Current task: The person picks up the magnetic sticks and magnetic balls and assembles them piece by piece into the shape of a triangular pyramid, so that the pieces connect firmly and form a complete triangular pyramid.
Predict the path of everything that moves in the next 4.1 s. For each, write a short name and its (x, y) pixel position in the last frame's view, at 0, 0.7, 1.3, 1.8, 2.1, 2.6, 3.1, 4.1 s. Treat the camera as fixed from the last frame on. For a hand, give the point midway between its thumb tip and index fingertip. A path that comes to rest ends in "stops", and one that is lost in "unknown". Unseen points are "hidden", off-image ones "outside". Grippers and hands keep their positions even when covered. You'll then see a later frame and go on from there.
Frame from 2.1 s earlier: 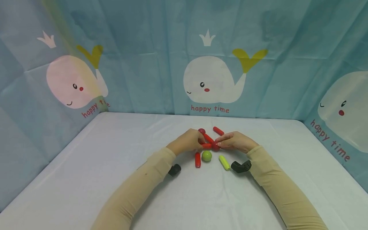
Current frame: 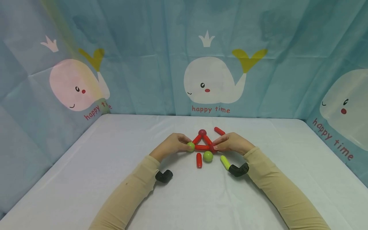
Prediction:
red magnetic stick: (220, 131) (220, 131) (220, 131) (220, 131) (220, 131) (219, 131) (219, 132) (213, 135)
right hand: (210, 146) (209, 147) (220, 129) (221, 126) (220, 129) (217, 131) (217, 132) (212, 136)

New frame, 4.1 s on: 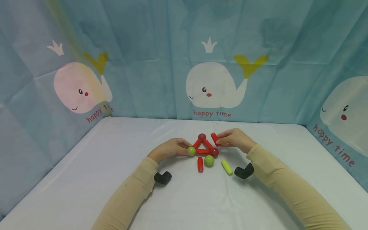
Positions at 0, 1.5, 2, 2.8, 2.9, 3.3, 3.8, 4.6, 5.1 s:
green magnetic ball: (191, 151) (191, 152) (191, 152) (192, 151) (192, 151) (193, 150) (195, 151) (197, 152) (199, 152)
red magnetic ball: (202, 137) (202, 137) (202, 137) (198, 135) (198, 135) (194, 134) (193, 134) stops
red magnetic ball: (214, 152) (214, 152) (214, 153) (215, 149) (215, 149) (213, 144) (213, 142) stops
red magnetic stick: (208, 144) (208, 144) (208, 144) (204, 141) (204, 141) (201, 138) stops
red magnetic stick: (215, 139) (208, 142) (208, 143) (208, 139) (208, 139) (206, 137) stops
left hand: (189, 152) (189, 152) (189, 152) (188, 151) (188, 150) (187, 149) (183, 138) (190, 135) (188, 136)
right hand: (213, 140) (206, 144) (209, 148) (210, 146) (210, 146) (209, 142) (210, 140) (218, 154) (222, 158)

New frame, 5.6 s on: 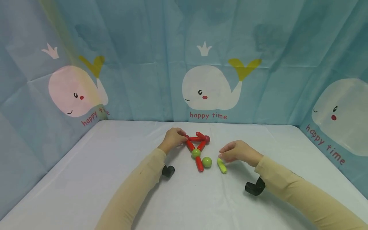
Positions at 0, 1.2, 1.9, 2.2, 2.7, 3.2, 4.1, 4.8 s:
red magnetic stick: (200, 164) (202, 164) (203, 164) (204, 164) (205, 152) (203, 144) (198, 144) (197, 144)
right hand: (216, 156) (196, 160) (196, 161) (196, 160) (199, 148) (198, 141) (193, 140) (202, 142)

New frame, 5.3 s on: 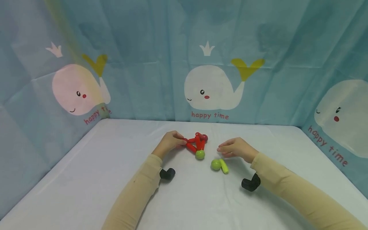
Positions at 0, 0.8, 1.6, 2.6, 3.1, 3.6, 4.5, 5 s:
green magnetic ball: (200, 155) (200, 155) (201, 154) (206, 154) (210, 153) stops
red magnetic ball: (185, 142) (184, 142) (185, 142) (187, 146) (189, 148) stops
red magnetic stick: (191, 148) (191, 147) (192, 148) (196, 149) (199, 150) stops
red magnetic stick: (191, 141) (191, 140) (192, 141) (195, 142) (196, 142) stops
red magnetic stick: (199, 144) (199, 143) (200, 143) (204, 144) (206, 143) stops
yellow-green magnetic stick: (224, 166) (224, 166) (224, 166) (224, 154) (216, 148) (211, 147) (205, 150) (197, 142)
left hand: (181, 141) (180, 141) (181, 141) (185, 144) (187, 147) (192, 144) (202, 146) (194, 139)
right hand: (215, 150) (221, 162) (218, 165) (220, 153) (213, 145) (208, 144) (202, 148) (209, 142)

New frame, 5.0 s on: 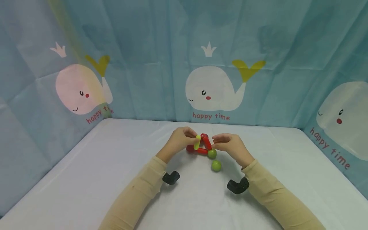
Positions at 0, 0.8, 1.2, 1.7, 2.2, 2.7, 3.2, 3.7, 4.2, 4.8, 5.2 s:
right hand: (210, 142) (211, 144) (209, 145) (208, 146) (203, 145) (203, 147) (203, 145) stops

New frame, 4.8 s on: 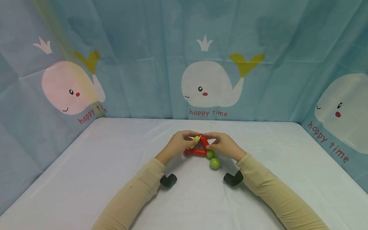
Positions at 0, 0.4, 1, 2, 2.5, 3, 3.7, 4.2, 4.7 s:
left hand: (196, 139) (194, 140) (195, 141) (196, 140) (190, 144) (187, 150) stops
right hand: (202, 142) (201, 142) (201, 145) (201, 141) (205, 145) (209, 147) (212, 162) (211, 164) (213, 166)

